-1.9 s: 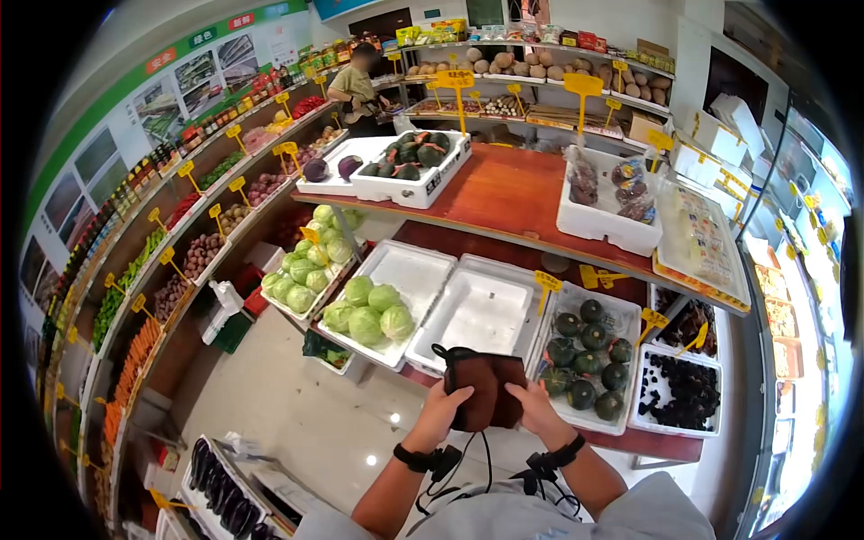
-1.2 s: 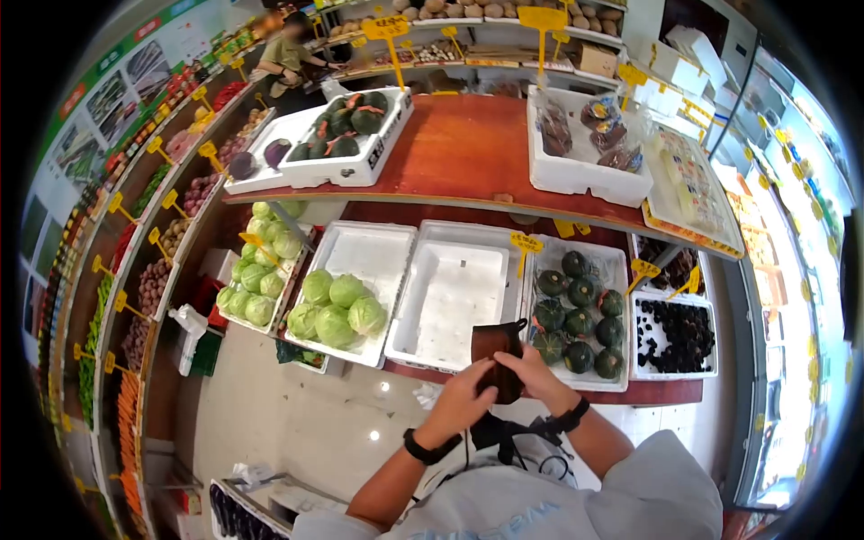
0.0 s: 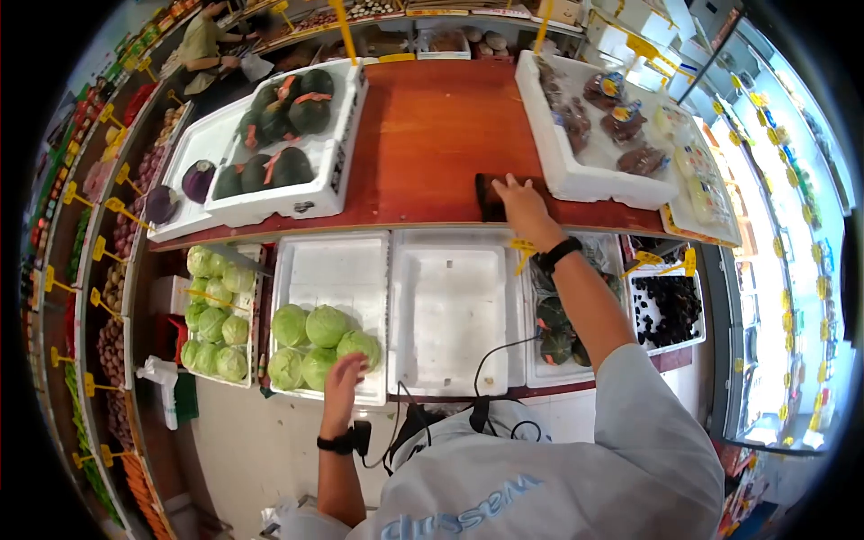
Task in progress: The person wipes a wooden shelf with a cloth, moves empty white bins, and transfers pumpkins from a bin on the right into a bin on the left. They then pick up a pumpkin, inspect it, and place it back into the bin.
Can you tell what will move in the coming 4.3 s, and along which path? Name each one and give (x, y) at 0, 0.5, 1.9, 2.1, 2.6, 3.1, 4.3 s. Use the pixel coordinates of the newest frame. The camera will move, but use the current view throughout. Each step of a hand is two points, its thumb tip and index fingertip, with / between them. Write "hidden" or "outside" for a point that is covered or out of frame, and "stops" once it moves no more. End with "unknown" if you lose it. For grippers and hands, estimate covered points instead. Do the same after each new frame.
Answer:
brown cloth with black trim: (505, 197) (376, 213) (384, 209) (383, 208) (385, 207) (386, 213) (371, 202)
left hand: (356, 361)/(361, 351) (243, 216)/(251, 207) (298, 239)/(299, 232) (286, 237)/(289, 226) (284, 231)/(283, 228) (235, 217)/(242, 213) (233, 232)/(250, 230)
right hand: (510, 198)/(497, 178) (376, 214)/(369, 199) (392, 221)/(372, 194) (393, 221)/(373, 194) (395, 219)/(373, 194) (386, 229)/(370, 202) (375, 212)/(360, 186)

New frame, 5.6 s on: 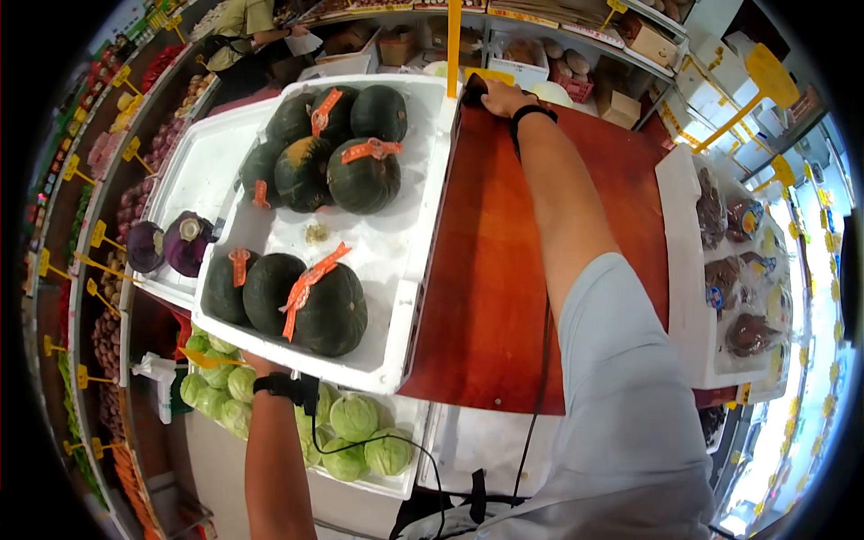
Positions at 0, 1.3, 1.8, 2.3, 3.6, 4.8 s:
brown cloth with black trim: (481, 92) (553, 337) (564, 120) (567, 99) (628, 240) (611, 144)
right hand: (484, 94)/(481, 73) (550, 357)/(561, 315) (559, 127)/(572, 109) (560, 106)/(567, 91) (625, 258)/(636, 227) (623, 150)/(625, 137)

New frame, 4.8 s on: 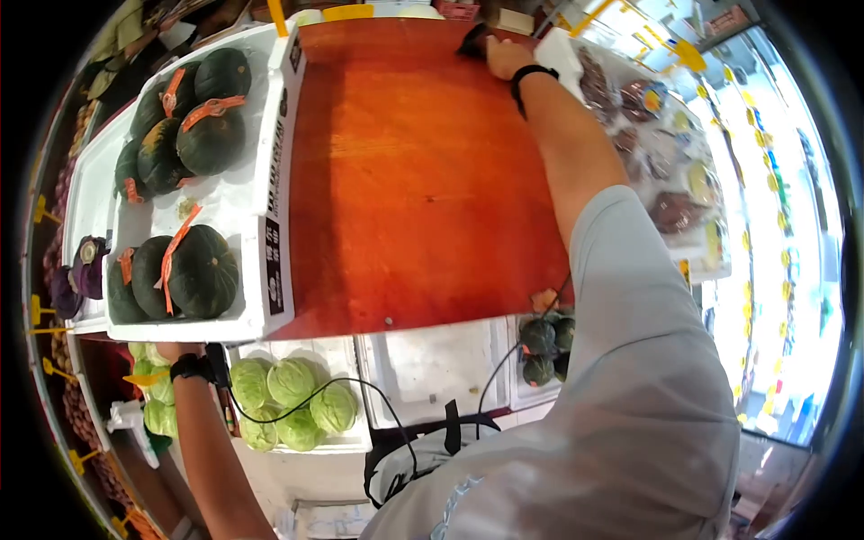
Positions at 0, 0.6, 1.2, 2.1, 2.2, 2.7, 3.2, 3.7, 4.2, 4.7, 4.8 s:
brown cloth with black trim: (478, 43) (522, 267) (644, 281) (483, 295) (490, 274) (500, 268) (498, 273) (497, 263) (508, 195) stops
left hand: (161, 307)/(162, 297) (195, 318)/(168, 315) (198, 307)/(178, 311) (157, 315)/(163, 315) (156, 317)/(162, 317) (160, 314)/(162, 314) (162, 311)/(162, 312) (163, 311)/(166, 313) (158, 306)/(161, 311) (156, 310)/(163, 308) (156, 305)/(165, 298)
right hand: (491, 46)/(494, 34) (524, 293)/(532, 254) (642, 299)/(657, 271) (484, 269)/(494, 226) (494, 242)/(504, 204) (527, 225)/(527, 194) (489, 287)/(502, 248) (461, 263)/(500, 213) (474, 184)/(524, 149) (464, 205)/(520, 164) (467, 190)/(523, 152)

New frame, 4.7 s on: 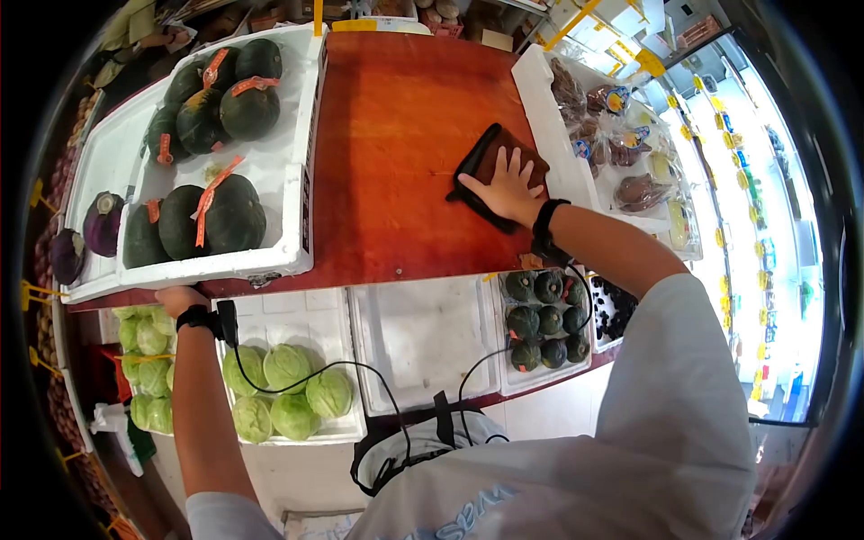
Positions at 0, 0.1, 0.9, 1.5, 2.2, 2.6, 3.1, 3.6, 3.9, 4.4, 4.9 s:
brown cloth with black trim: (497, 177) (498, 175) (468, 60) (457, 52) (355, 55) (359, 70) (373, 208) (367, 264) (477, 250) (479, 247) (492, 244)
left hand: (166, 270)/(172, 272) (165, 269)/(173, 265) (162, 279)/(174, 263) (163, 279)/(173, 264) (164, 281)/(172, 271) (156, 285)/(168, 275) (164, 281)/(171, 282) (173, 270)/(171, 279) stops
right hand: (460, 181)/(505, 151) (463, 169)/(507, 141) (440, 51)/(473, 41) (442, 19)/(445, 30) (339, 58)/(336, 39) (340, 79)/(339, 54) (357, 238)/(357, 192) (380, 290)/(366, 259) (482, 263)/(486, 229) (473, 297)/(480, 260) (522, 233)/(527, 196)

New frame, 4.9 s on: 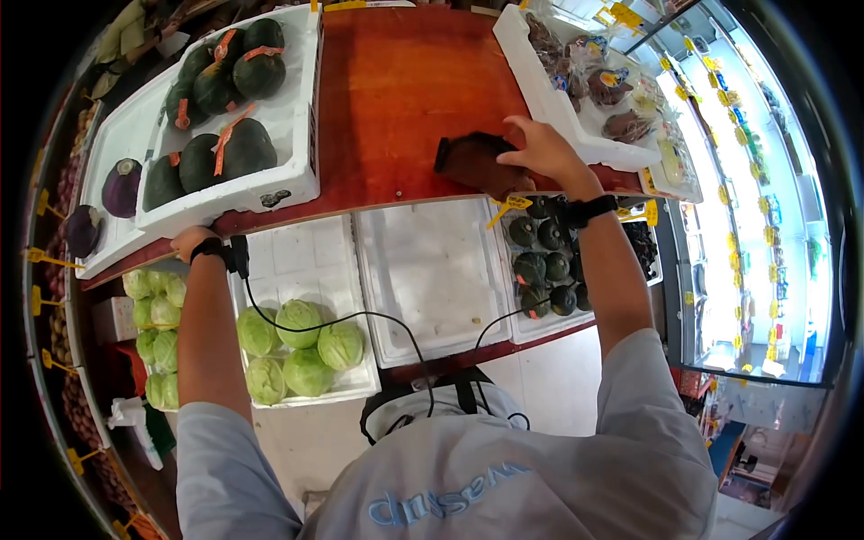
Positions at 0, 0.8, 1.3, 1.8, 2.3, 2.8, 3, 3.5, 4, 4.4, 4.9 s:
brown cloth with black trim: (482, 162) (451, 124) (501, 144) (506, 148) (462, 51) (444, 6) (408, 7) (344, 21) (360, 161) (426, 213) (441, 14)
left hand: (190, 223)/(185, 236) (188, 231)/(187, 241) (211, 220)/(187, 240) (184, 228)/(184, 238) (184, 218)/(192, 217) (185, 222)/(193, 214) (183, 224)/(191, 216) (176, 237)/(183, 229) (178, 233)/(187, 237) (183, 229)/(183, 237) (180, 225)/(186, 224)
right hand: (508, 149)/(509, 118) (438, 140)/(459, 120) (501, 157)/(514, 141) (503, 157)/(514, 138) (450, 34)/(462, 36) (437, 8)/(441, 2) (404, 10)/(404, 1) (343, 23)/(339, 15) (378, 179)/(355, 155) (451, 225)/(419, 205) (446, 12)/outside

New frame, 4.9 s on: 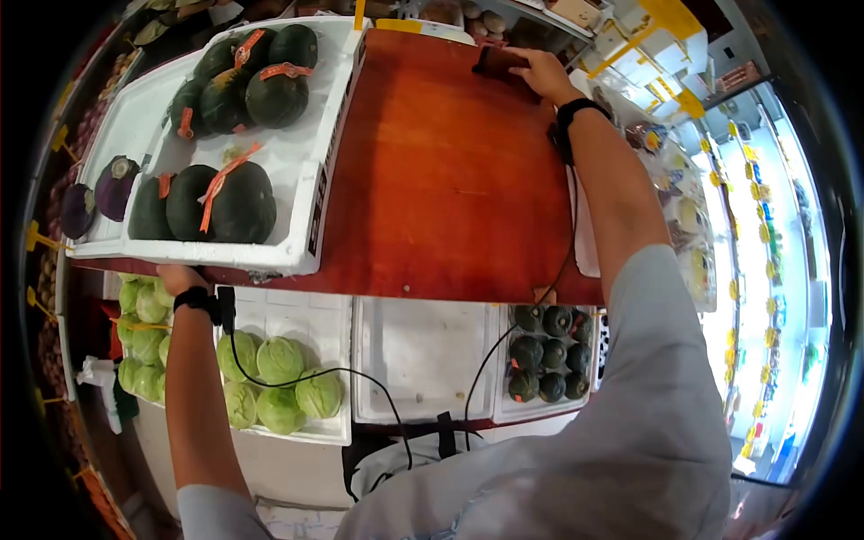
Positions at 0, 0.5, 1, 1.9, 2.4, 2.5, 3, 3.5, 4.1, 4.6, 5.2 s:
brown cloth with black trim: (502, 66) (470, 46) (441, 84) (510, 147) (444, 37) (433, 33) (387, 88) (389, 376) (528, 464) (501, 419) hidden
empty white foam bin: (423, 360) (423, 360) (423, 360) (423, 360) (423, 360) (423, 360) (423, 360) (423, 360) (423, 360) (423, 360) (440, 352)
left hand: (171, 243)/(178, 241) (168, 251)/(178, 241) (164, 244)/(171, 238) (162, 257)/(176, 254) (166, 254)/(179, 238) (163, 252)/(178, 234) (168, 255)/(173, 245) (162, 259)/(178, 256) (172, 272)/(194, 268) (361, 425)/(362, 420) (395, 410)/(397, 409)
right hand: (508, 66)/(503, 48) (470, 46)/(472, 36) (445, 88)/(440, 67) (519, 138)/(524, 108) (447, 39)/(455, 33) (439, 32)/(442, 25) (400, 87)/(383, 78) (403, 368)/(385, 368) (539, 459)/(540, 448) (505, 415)/(507, 404) unknown

